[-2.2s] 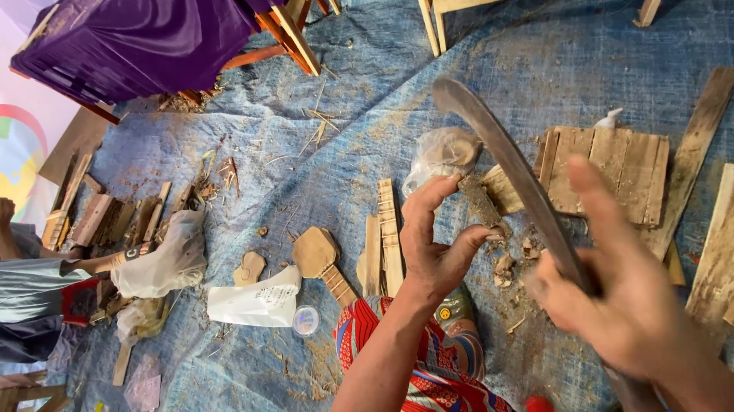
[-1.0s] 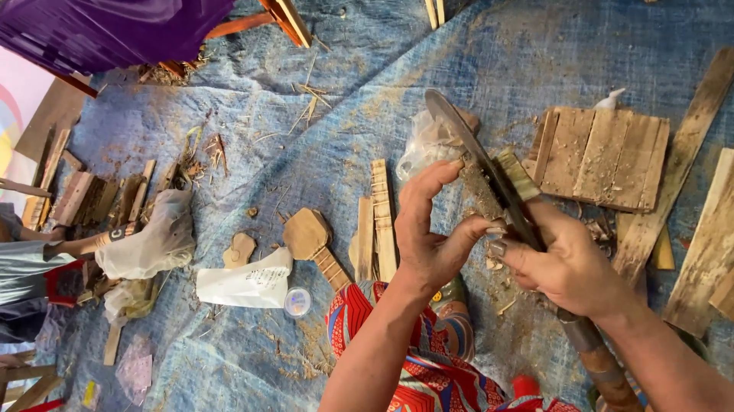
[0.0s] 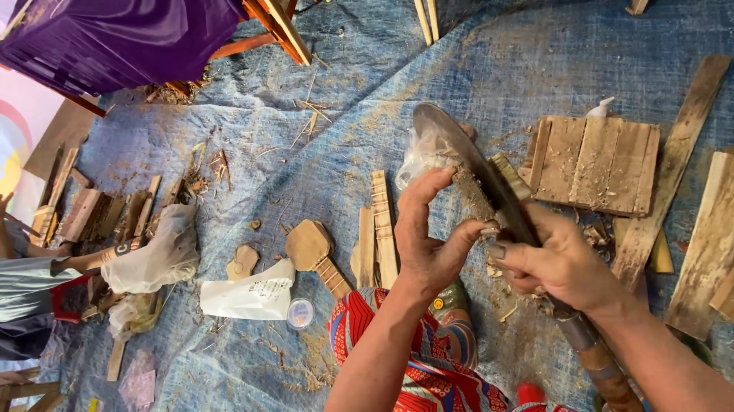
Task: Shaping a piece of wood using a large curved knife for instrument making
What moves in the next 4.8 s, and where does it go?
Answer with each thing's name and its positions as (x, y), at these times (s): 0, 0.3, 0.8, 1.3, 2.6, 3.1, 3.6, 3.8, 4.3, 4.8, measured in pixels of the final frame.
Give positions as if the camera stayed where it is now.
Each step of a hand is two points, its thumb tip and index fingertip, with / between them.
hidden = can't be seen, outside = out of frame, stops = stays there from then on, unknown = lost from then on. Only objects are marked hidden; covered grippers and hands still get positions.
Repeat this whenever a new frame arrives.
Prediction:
large curved knife: (523, 232) (522, 232) (523, 234) (534, 236) (523, 234) (552, 249) (516, 242) (523, 236) (570, 228) (582, 221)
rough piece of wood with dark end: (484, 192) (482, 195) (485, 190) (480, 194) (481, 193) (480, 198) (481, 198) (485, 192) (525, 181) (549, 172)
left hand: (490, 227)/(448, 173) (490, 227)/(449, 177) (490, 225)/(449, 172) (491, 226)/(448, 175) (489, 229)/(446, 177) (489, 233)/(444, 177) (493, 236)/(444, 182) (486, 231)/(452, 179) (528, 218)/(497, 160) (553, 211)/(520, 147)
right hand: (500, 257)/(497, 242) (501, 257)/(504, 236) (504, 257)/(498, 241) (512, 259)/(514, 159) (501, 260)/(498, 241) (534, 298)/(530, 161) (498, 268)/(485, 245) (500, 258)/(484, 218) (539, 247)/(530, 215) (553, 238)/(547, 215)

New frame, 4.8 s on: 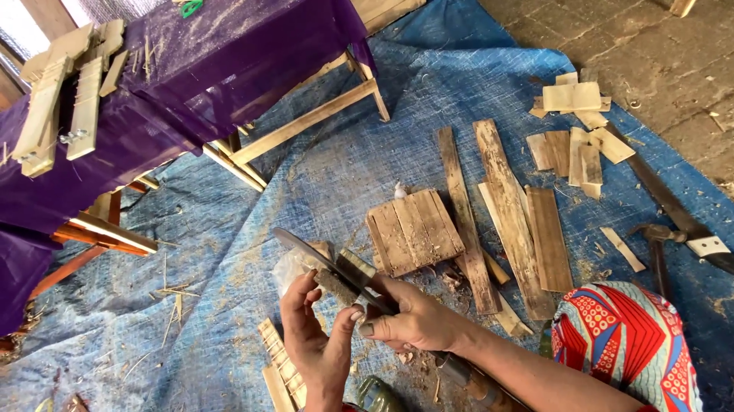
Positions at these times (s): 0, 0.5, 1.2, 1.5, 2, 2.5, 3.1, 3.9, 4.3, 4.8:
large curved knife: (382, 306) (391, 301) (386, 306) (391, 316) (382, 312) (385, 321) (401, 325) (394, 316) (387, 313) (402, 310)
rough piece of wood with dark end: (342, 282) (348, 274) (354, 281) (349, 286) (338, 283) (318, 306) (316, 306) (320, 299) stops
left hand: (361, 309)/(312, 274) (368, 317)/(317, 267) (353, 304)/(328, 269) (344, 307)/(319, 267) (353, 301)/(313, 263) (338, 335)/(287, 301) (338, 331)/(286, 302) (342, 323)/(292, 296) (341, 321)/(292, 293) (338, 327)/(289, 295)
right hand: (368, 333)/(360, 313) (376, 328)/(361, 304) (375, 328)/(384, 328) (391, 344)/(369, 320) (378, 330)/(373, 319) (383, 351)/(375, 351) (406, 359)/(391, 342) (393, 342)/(390, 353) (379, 341)/(392, 351) (405, 351)/(402, 356)

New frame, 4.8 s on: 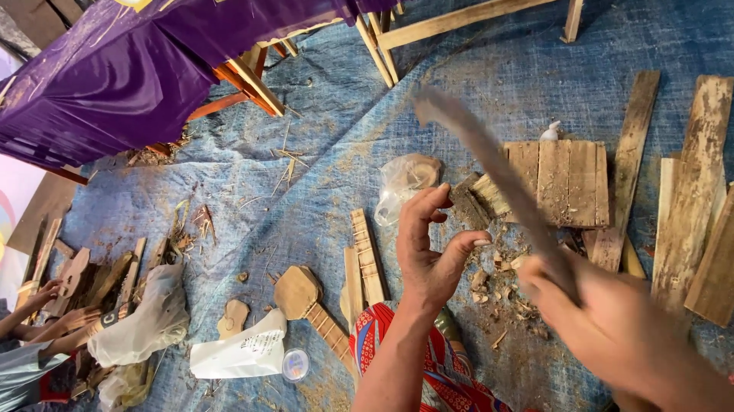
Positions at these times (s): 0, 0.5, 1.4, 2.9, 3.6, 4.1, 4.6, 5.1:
large curved knife: (550, 254) (523, 254) (557, 250) (511, 256) (515, 263) (526, 269) (519, 266) (517, 263)
rough piece of wood with dark end: (478, 201) (474, 210) (481, 199) (475, 205) (484, 222) (483, 222) (478, 223) (475, 217)
left hand: (487, 239)/(447, 188) (489, 238)/(449, 190) (497, 235)/(449, 185) (491, 244)/(442, 192) (499, 262)/(453, 207) (500, 262)/(453, 208) (494, 256)/(448, 207) (490, 249)/(443, 200)
right hand: (537, 293)/(528, 296) (498, 268)/(521, 293) (548, 292)/(541, 253) (507, 275)/(510, 268) (510, 282)/(511, 270) (518, 296)/(518, 288) (503, 285)/(504, 294) (508, 283)/(506, 281)

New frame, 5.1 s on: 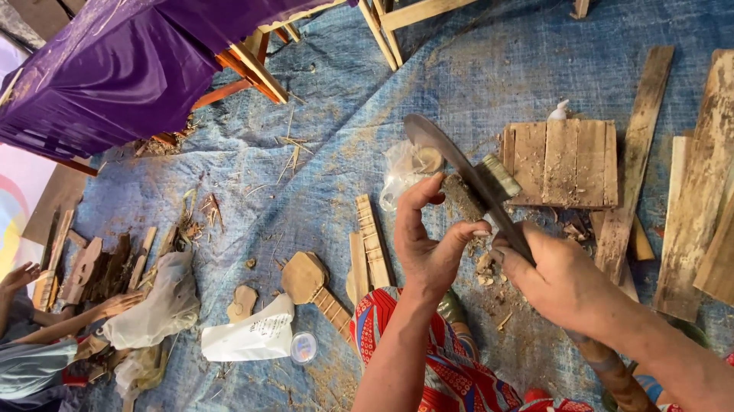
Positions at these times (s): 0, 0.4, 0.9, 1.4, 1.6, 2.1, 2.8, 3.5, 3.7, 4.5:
large curved knife: (516, 241) (515, 238) (537, 248) (520, 246) (532, 261) (524, 246) (523, 247) (517, 246) (523, 247) (516, 243)
left hand: (487, 226)/(438, 179) (488, 225)/(431, 174) (494, 236)/(446, 187) (493, 237)/(448, 188) (491, 245)/(448, 192) (494, 242)/(447, 192) (493, 236)/(448, 188) (492, 235)/(446, 186) (489, 236)/(444, 187) (494, 229)/(441, 176)
right hand: (506, 261)/(505, 260) (512, 244)/(526, 247) (532, 283)/(536, 266) (510, 268)/(510, 269) (526, 303)/(522, 297) (510, 277)/(510, 281) (508, 279)/(498, 271) (507, 263)/(511, 258) (506, 274)/(498, 272) (504, 252)/(506, 272)

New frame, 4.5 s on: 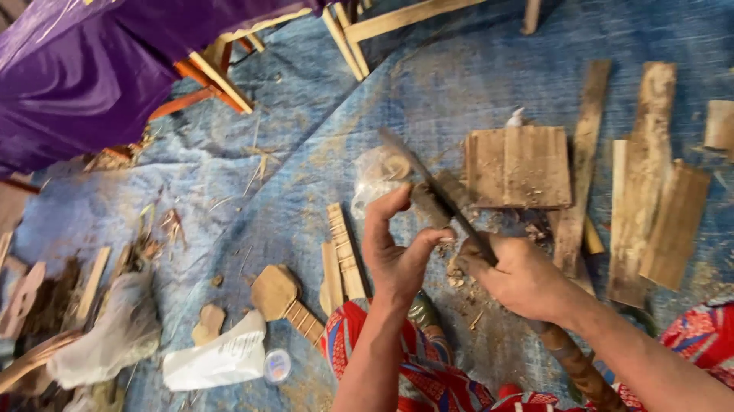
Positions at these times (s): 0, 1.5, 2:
right hand: (470, 255)/(474, 275) (485, 264)/(483, 260) (474, 265)/(474, 277)

